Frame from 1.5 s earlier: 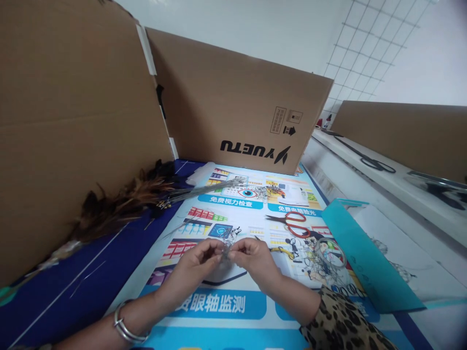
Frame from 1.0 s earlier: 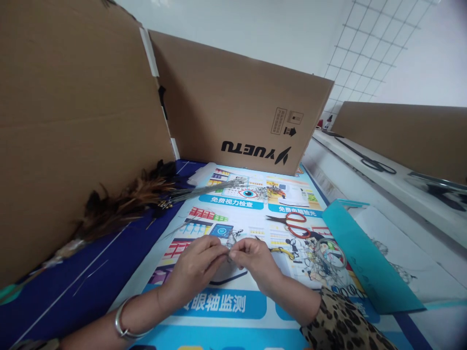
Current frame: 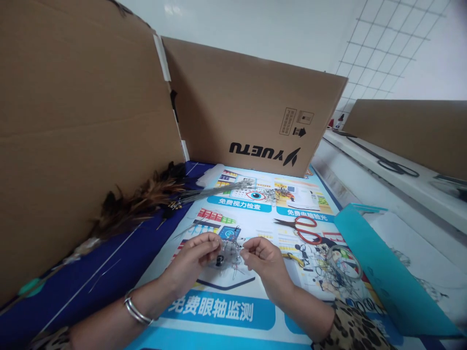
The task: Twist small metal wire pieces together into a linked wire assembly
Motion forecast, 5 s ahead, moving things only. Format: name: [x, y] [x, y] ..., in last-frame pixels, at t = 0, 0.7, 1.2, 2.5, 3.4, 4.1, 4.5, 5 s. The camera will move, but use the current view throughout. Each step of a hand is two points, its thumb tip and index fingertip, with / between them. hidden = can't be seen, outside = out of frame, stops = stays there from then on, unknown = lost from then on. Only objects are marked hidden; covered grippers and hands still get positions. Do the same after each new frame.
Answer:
linked silver wire assembly: [231, 254] [233, 261] [231, 261] [227, 259] hidden [222, 256] stops
left hand: [220, 242]/[221, 248] [229, 253]/[232, 258] [228, 253]/[226, 260] [219, 246]/[220, 251] unknown
right hand: [243, 252]/[245, 248] [238, 258]/[240, 247] [239, 272]/[235, 242] [235, 269]/[237, 253] [309, 236]/[308, 237] [304, 238]/[298, 237] [302, 238]/[299, 238] [288, 237]/[285, 237]

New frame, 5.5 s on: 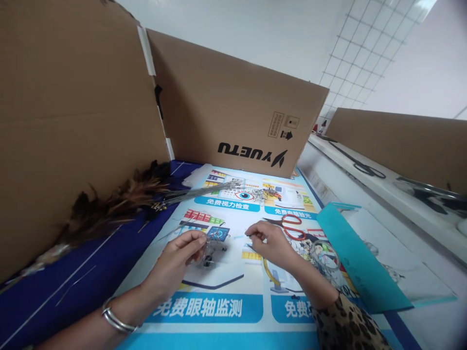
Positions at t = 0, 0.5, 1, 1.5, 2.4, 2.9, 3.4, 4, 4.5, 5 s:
linked silver wire assembly: [210, 251] [214, 251] [215, 253] [217, 255] [216, 256] [222, 254] [221, 256] [213, 252] [211, 256] [219, 258]
small metal wire piece: [247, 235] [242, 234] [217, 241] [219, 244] [217, 245] hidden hidden hidden hidden hidden
left hand: [206, 239]/[208, 242] [208, 240]/[210, 245] [213, 245]/[215, 247] [215, 250]/[216, 250] [212, 249]/[212, 257] [210, 247]/[209, 256] [212, 245]/[210, 255] [208, 240]/[206, 249] [210, 249]/[210, 258] [212, 255]/[212, 263]
right hand: [256, 238]/[247, 236] [246, 237]/[240, 233] [225, 247]/[217, 243] [225, 250]/[221, 241] [226, 251]/[222, 248] [238, 243]/[229, 243] [232, 250]/[227, 251] [231, 244]/[234, 244] [218, 277]/[218, 277] [224, 247]/[217, 240]

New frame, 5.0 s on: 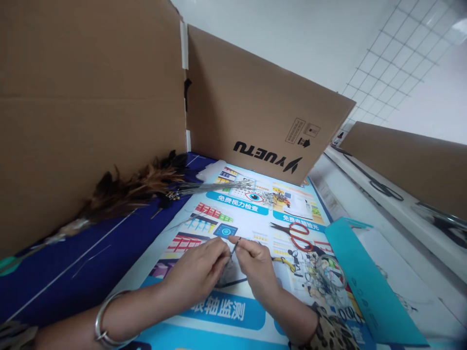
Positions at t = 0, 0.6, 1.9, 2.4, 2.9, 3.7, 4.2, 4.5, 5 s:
left hand: [224, 254]/[223, 262] [226, 254]/[222, 263] [230, 251]/[228, 254] [223, 251]/[223, 259] [232, 263]/[233, 255] [233, 259]/[232, 264] [230, 258]/[230, 258] [228, 264]/[229, 272] [223, 250]/[229, 253]
right hand: [237, 247]/[230, 239] [230, 258]/[228, 257] [238, 253]/[232, 257] [234, 256]/[229, 261] [236, 250]/[234, 253] [241, 246]/[239, 250] [236, 250]/[234, 255] [218, 256]/[216, 263] [246, 248]/[249, 260]

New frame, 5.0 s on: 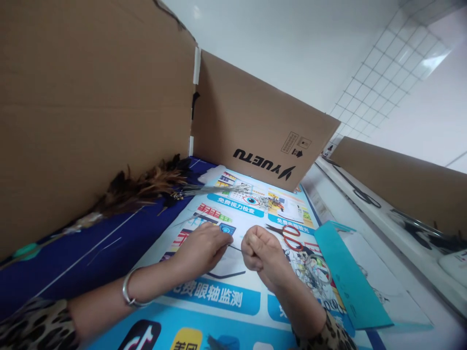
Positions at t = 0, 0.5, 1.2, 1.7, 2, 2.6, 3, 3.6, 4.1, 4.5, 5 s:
linked silver wire assembly: [228, 245] [229, 250] [234, 249] [232, 255] [233, 245] [222, 249] [221, 248] [218, 248] [218, 249] [221, 250] [223, 251]
left hand: [225, 243]/[230, 245] [225, 246]/[227, 248] [230, 252]/[231, 255] [234, 254]/[231, 268] [233, 243]/[239, 242] [229, 241]/[230, 233] [227, 249]/[230, 244] [220, 250]/[226, 246] [218, 253]/[221, 253] [220, 249]/[222, 250] [217, 248]/[223, 246]
right hand: [249, 235]/[250, 245] [240, 244]/[241, 243] [242, 236]/[241, 235] [235, 243]/[236, 241] [238, 244]/[239, 242] [220, 263]/[221, 261] [223, 266]/[221, 271] [222, 266]/[220, 267] [224, 263]/[219, 259] [229, 260]/[222, 255] [228, 257]/[224, 256]

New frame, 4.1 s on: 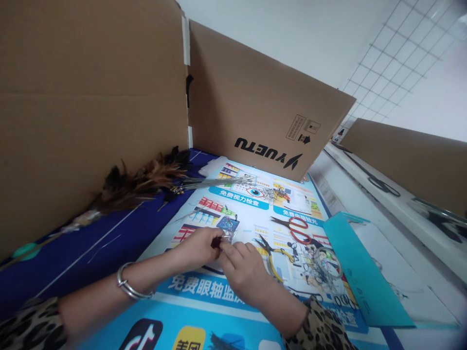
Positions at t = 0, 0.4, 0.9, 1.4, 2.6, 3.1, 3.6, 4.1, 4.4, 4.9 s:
linked silver wire assembly: [220, 245] [223, 247] [224, 248] [228, 247] [229, 264] [229, 264] [229, 267] [233, 283] [233, 271] [231, 254]
left hand: [220, 249]/[223, 249] [222, 246]/[224, 246] [219, 244]/[225, 242] [224, 241]/[228, 242] [228, 246]/[224, 240] [229, 251]/[226, 245] [233, 260]/[229, 252] [236, 269]/[232, 260] [235, 257]/[231, 250] [226, 246]/[228, 243]
right hand: [226, 261]/[221, 256] [231, 258]/[224, 252] [230, 254]/[226, 253] [235, 248]/[229, 248] [234, 254]/[228, 251] [238, 259]/[230, 256] [234, 261]/[244, 252] [235, 275]/[248, 252] [235, 263]/[245, 249] [235, 253]/[234, 250]

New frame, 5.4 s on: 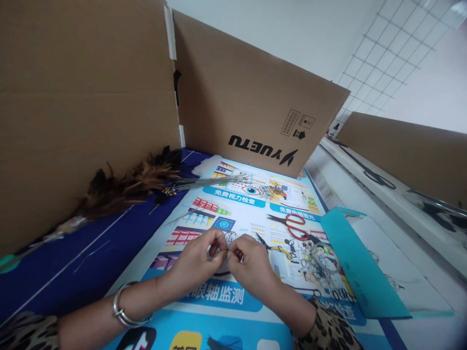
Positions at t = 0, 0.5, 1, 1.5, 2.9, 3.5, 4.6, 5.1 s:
linked silver wire assembly: [227, 255] [228, 259] [226, 253] [233, 249] [241, 250] [239, 252] [236, 254] [237, 255]
left hand: [221, 250]/[223, 248] [230, 245]/[227, 240] [227, 243]/[223, 239] [231, 237]/[231, 234] [241, 235]/[236, 232] [241, 236]/[236, 236] [236, 238]/[239, 239] [237, 235]/[236, 243]
right hand: [236, 254]/[232, 258] [236, 253]/[233, 255] [233, 251]/[231, 253] [242, 240]/[237, 243] [249, 239]/[241, 238] [247, 240]/[242, 236] [248, 239]/[245, 236] [247, 241]/[243, 240]

